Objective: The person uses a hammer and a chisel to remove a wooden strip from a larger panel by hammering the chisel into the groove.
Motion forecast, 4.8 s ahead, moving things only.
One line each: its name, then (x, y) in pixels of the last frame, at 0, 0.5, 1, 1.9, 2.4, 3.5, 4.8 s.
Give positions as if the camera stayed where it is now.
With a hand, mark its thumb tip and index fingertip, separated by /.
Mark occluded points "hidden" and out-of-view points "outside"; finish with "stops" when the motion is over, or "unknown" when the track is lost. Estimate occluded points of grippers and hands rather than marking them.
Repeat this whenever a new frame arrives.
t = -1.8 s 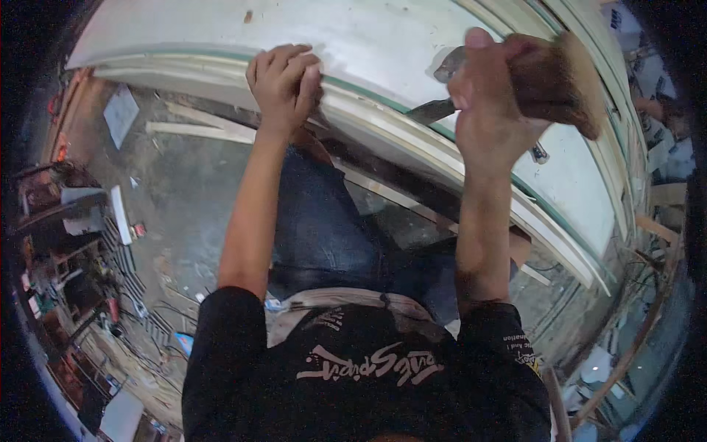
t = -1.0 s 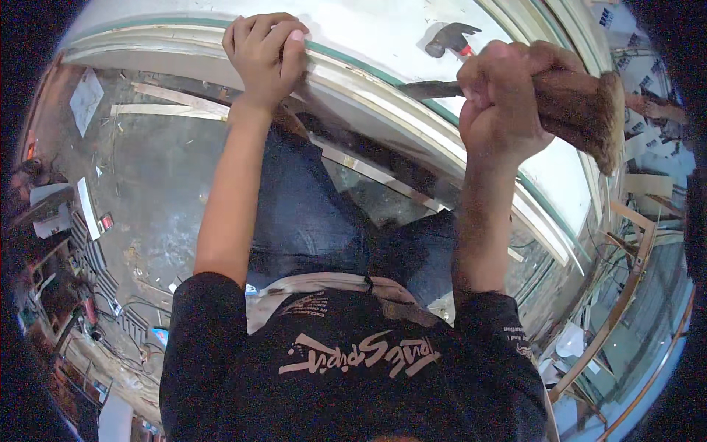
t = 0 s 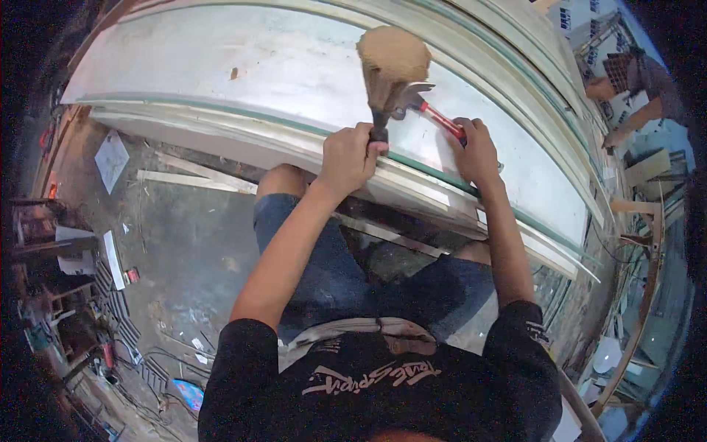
wooden-handled chisel: (384, 94) (410, 122) (404, 113) (403, 113) (411, 106) (414, 110) (379, 111)
claw hammer with stars-and-stripes handle: (447, 124) (533, 93) (545, 128) (545, 145) (461, 125) (465, 133) (465, 133)
left hand: (383, 140)/(369, 128) (387, 147)/(380, 135) (384, 146)/(377, 136) (379, 144)/(375, 134) (375, 141)/(371, 132) (363, 157)/(343, 132) (368, 165)/(353, 140)
right hand: (444, 134)/(457, 117) (535, 105)/(519, 108) (561, 145)/(560, 142) (544, 151)/(545, 156) (454, 122)/(468, 135) (374, 96)/(391, 96) (369, 128)/(383, 116)

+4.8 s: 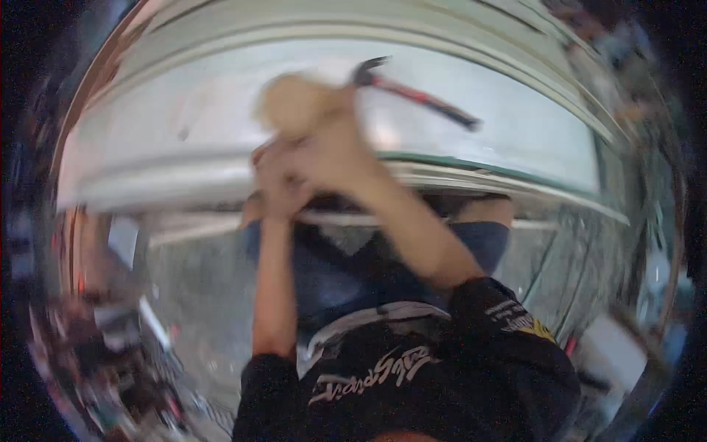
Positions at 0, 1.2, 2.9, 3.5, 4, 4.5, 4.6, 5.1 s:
wooden-handled chisel: (296, 122) (346, 84) (554, 166) (548, 154) (552, 161) (603, 215) (597, 210) (498, 134)
left hand: (335, 165)/(315, 147) (298, 151)/(276, 140) (300, 153)/(280, 144) (301, 150)/(278, 141) (300, 150)/(277, 141) (298, 154)/(281, 142) (301, 153)/(283, 142) (280, 146)/(268, 125)
right hand: (294, 140)/(300, 124) (321, 111)/(326, 97) (574, 179)/(579, 158) (574, 154)/(573, 138) (574, 161)/(574, 150) (634, 240)/(632, 222) (636, 247)/(635, 229) (554, 146)/(538, 122)

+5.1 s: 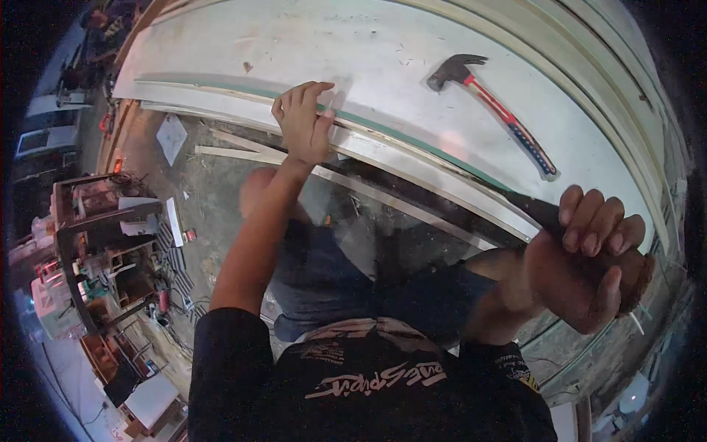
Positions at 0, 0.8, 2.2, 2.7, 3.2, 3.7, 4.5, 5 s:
wooden-handled chisel: (566, 227) (240, 81) (381, 55) (367, 63) (390, 58) (385, 51) stops
claw hammer with stars-and-stripes handle: (495, 107) (495, 107) (495, 107) (495, 107) (504, 109) (512, 111) outside (636, 107)
left hand: (335, 109)/(330, 82) (273, 82)/(268, 64) (255, 82)/(252, 81) (265, 82)/(260, 82) (336, 105)/(333, 96) (343, 98)/(341, 92) stops
right hand: (611, 286)/(615, 241) (185, 105)/(211, 65) outside outside (310, 67)/(294, 10) (502, 106)/(511, 106) outside unknown

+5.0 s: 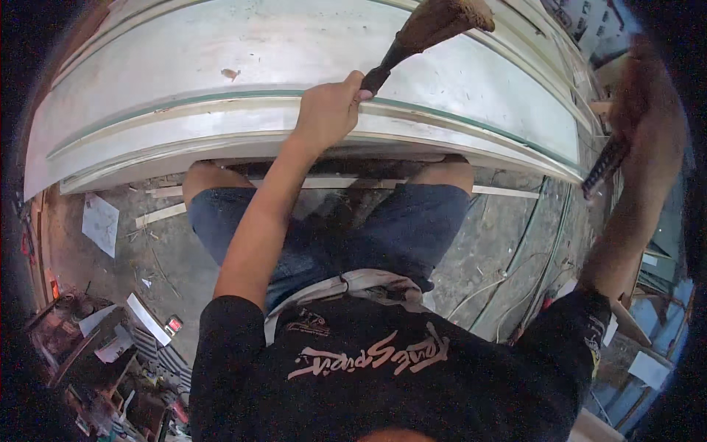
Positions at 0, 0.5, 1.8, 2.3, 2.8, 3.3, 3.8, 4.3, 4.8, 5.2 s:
wooden-handled chisel: (407, 44) (391, 55) (453, 99) (425, 68) (270, 62) (440, 80) (467, 77) (437, 25) (383, 5) (466, 86)
claw hammer with stars-and-stripes handle: (630, 116) (576, 82) (460, 138) (454, 93) (300, 66) (434, 98) (452, 101) (426, 64) (392, 35) (454, 96)
left hand: (363, 91)/(360, 83) (360, 91)/(356, 84) (370, 108)/(352, 77) (367, 105)/(356, 88) (358, 104)/(356, 88) (356, 104)/(351, 88) (356, 106)/(348, 101) (352, 112)/(347, 104) (346, 110)/(344, 92) (356, 109)/(347, 94)
right hand: (639, 58)/(615, 54) (584, 66)/(575, 47) (487, 98)/(487, 87) (429, 53)/(452, 42) (276, 96)/(315, 52) (493, 74)/(471, 64) (494, 83)/(474, 63) (413, 22)/(427, 16) (365, 16)/outside (511, 85)/(497, 76)

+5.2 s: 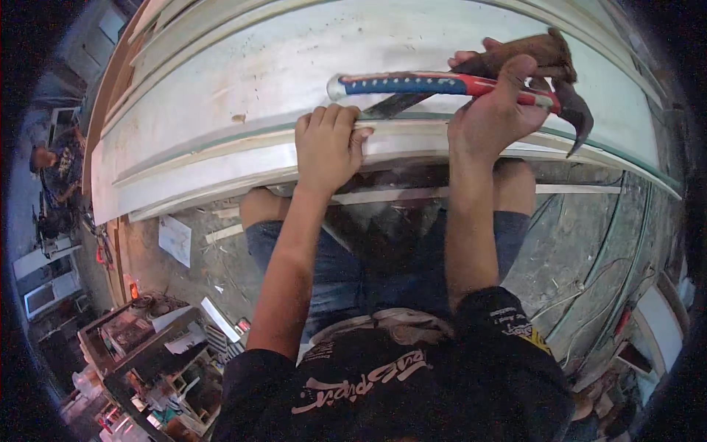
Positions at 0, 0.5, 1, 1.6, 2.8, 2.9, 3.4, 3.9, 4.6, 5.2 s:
wooden-handled chisel: (470, 71) (482, 81) (474, 86) (487, 83) (509, 59) (499, 59) (478, 56) (454, 88) (471, 65) (468, 94)
claw hammer with stars-and-stripes handle: (470, 86) (488, 88) (498, 79) (505, 83) (493, 84) (485, 84) (471, 78) (469, 71) (452, 87) (599, 134)
left hand: (367, 125)/(355, 110) (370, 120)/(354, 107) (378, 120)/(361, 105) (375, 123)/(359, 110) (364, 143)/(350, 124) (362, 144)/(350, 130) (362, 142)/(350, 131) (360, 140)/(341, 127) (414, 132)/(393, 104) (407, 118)/(413, 105)
right hand: (525, 52)/(512, 44) (551, 85)/(522, 66) (545, 72)/(526, 63) (559, 74)/(531, 62) (608, 48)/(536, 5) (593, 37)/outside (540, 12)/outside (472, 28)/(475, 21) (520, 32)/(509, 26) unknown

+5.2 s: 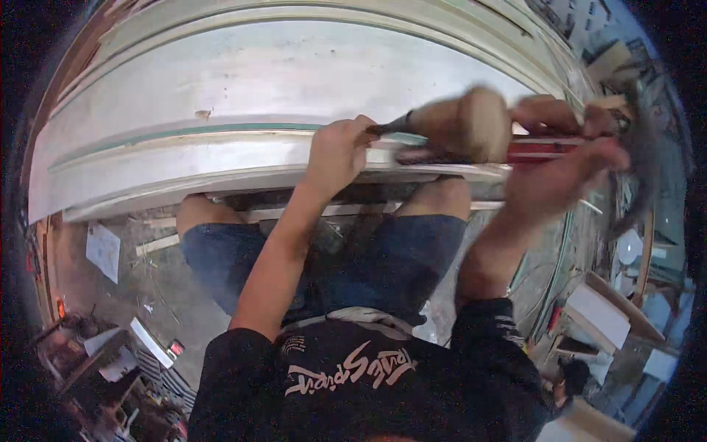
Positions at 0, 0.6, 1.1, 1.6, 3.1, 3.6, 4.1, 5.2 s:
wooden-handled chisel: (425, 122) (439, 104) (421, 90) (441, 96) (451, 109) (443, 96) (450, 103) (433, 105)
claw hammer with stars-and-stripes handle: (536, 149) (629, 167) (586, 111) (619, 171) (503, 139) (618, 156) (609, 191) (488, 153)
left hand: (369, 136)/(378, 125) (373, 131)/(381, 122) (368, 129)/(372, 122) (377, 131)/(383, 122) (389, 133)/(386, 127) (385, 129)/(375, 124) (388, 133)/(383, 126) (348, 131)/(361, 86)
right hand: (618, 153)/(566, 99) (643, 116)/(613, 105) (578, 98)/(570, 105) (639, 133)/(617, 130) (531, 63)/(497, 61) (651, 125)/(617, 101) (628, 110)/(592, 117) (479, 44)/(465, 71)

